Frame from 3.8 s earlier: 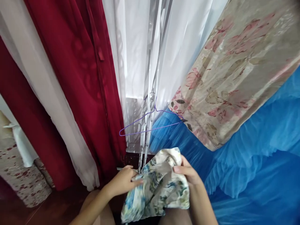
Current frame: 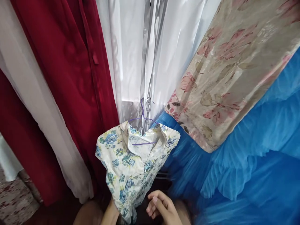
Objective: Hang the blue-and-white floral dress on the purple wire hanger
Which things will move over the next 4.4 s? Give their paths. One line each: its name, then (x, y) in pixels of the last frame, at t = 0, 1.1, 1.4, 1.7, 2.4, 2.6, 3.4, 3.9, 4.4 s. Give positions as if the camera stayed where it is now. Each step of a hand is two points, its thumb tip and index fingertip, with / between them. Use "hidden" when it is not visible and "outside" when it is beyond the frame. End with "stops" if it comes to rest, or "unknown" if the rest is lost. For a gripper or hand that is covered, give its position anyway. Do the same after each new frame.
blue-and-white floral dress: hidden (141, 160) (141, 157) (139, 166) (134, 161) (134, 153) (162, 155) (154, 185) (149, 201)
right hand: (153, 193)/(149, 197) (146, 151)/(145, 160) (146, 125)/(144, 132) (145, 133)/(145, 139) (141, 136)/(142, 142) (138, 145)/(140, 152) (161, 162)/(159, 168) (160, 177)/(160, 177) (150, 179)/(149, 187)

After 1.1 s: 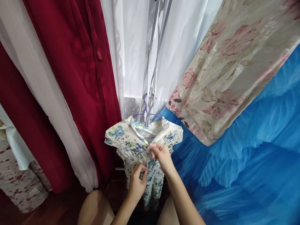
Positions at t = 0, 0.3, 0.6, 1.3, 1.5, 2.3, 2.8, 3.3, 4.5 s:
blue-and-white floral dress: (143, 153) (145, 150) (143, 157) (138, 153) (138, 146) (163, 149) (155, 176) (152, 188) (128, 152)
left hand: (146, 170)/(147, 174) (148, 169)/(147, 171) (145, 129)/(147, 125) (136, 122)/(140, 121) (109, 115)/(108, 113) (129, 154)/(127, 154) (150, 157)/(151, 157) (150, 176)/(151, 165) (122, 123)/(118, 125)
right hand: (149, 145)/(148, 152) (150, 120)/(148, 126) (149, 127)/(148, 133) (144, 130)/(145, 136) (141, 139)/(143, 145) (162, 155)/(160, 160) (161, 169)/(161, 169) (153, 169)/(152, 177) (147, 137)/(149, 142)

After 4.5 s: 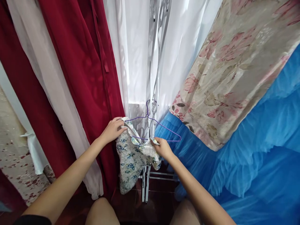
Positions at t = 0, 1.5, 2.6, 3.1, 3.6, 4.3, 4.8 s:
blue-and-white floral dress: (134, 156) (149, 166) hidden hidden (149, 156) (148, 155) (153, 155)
purple wire hanger: (148, 128) (148, 128) hidden hidden (157, 126) stops
left hand: (127, 128)/(124, 130) (114, 137)/(115, 136) unknown
right hand: (152, 141)/(154, 146) (191, 141)/(181, 139) unknown

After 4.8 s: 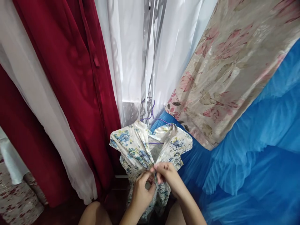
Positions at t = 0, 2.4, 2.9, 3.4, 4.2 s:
blue-and-white floral dress: (148, 156) (157, 160) (180, 158) (172, 207) (128, 167)
right hand: (152, 162)/(149, 171) (156, 168)/(152, 175) (175, 171)/(166, 165) (182, 219)/(182, 218) (156, 143)/(155, 148)

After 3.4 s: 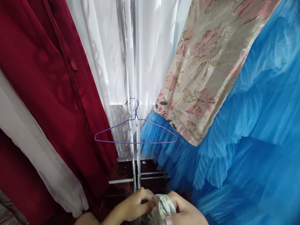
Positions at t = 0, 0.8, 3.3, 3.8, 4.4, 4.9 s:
blue-and-white floral dress: (157, 211) (114, 175) hidden (124, 170) (128, 170) (134, 162)
purple wire hanger: (136, 130) (136, 130) hidden (120, 129) (117, 128) (117, 128)
right hand: (165, 224)/(168, 222) (143, 146)/(143, 151) unknown

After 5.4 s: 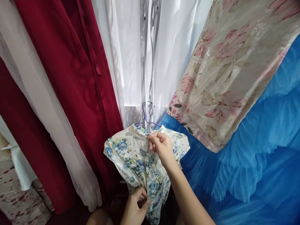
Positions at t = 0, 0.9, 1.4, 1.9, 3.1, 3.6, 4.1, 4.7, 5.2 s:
blue-and-white floral dress: (145, 164) (141, 159) (151, 159) (151, 177) (170, 215) (154, 189) (157, 165) (143, 164) (141, 167)
purple wire hanger: (145, 122) (145, 122) (145, 122) (145, 122) (145, 122) (145, 122) (145, 122) (137, 131) (141, 128)
left hand: (149, 198)/(148, 202) (107, 132)/(108, 134) (108, 138)/(109, 139) (133, 164)/(133, 163) (167, 205)/(167, 197) (130, 177)/(128, 174) (134, 154)/(134, 157) (109, 143)/(112, 131) (118, 125)/(114, 123)
right hand: (150, 133)/(150, 140) (145, 160)/(149, 167) (145, 167)/(149, 174) (165, 181)/(165, 192) (165, 196)/(165, 189) (177, 166)/(180, 167) (174, 127)/(174, 126) (165, 134)/(164, 133) (175, 139)/(172, 140)

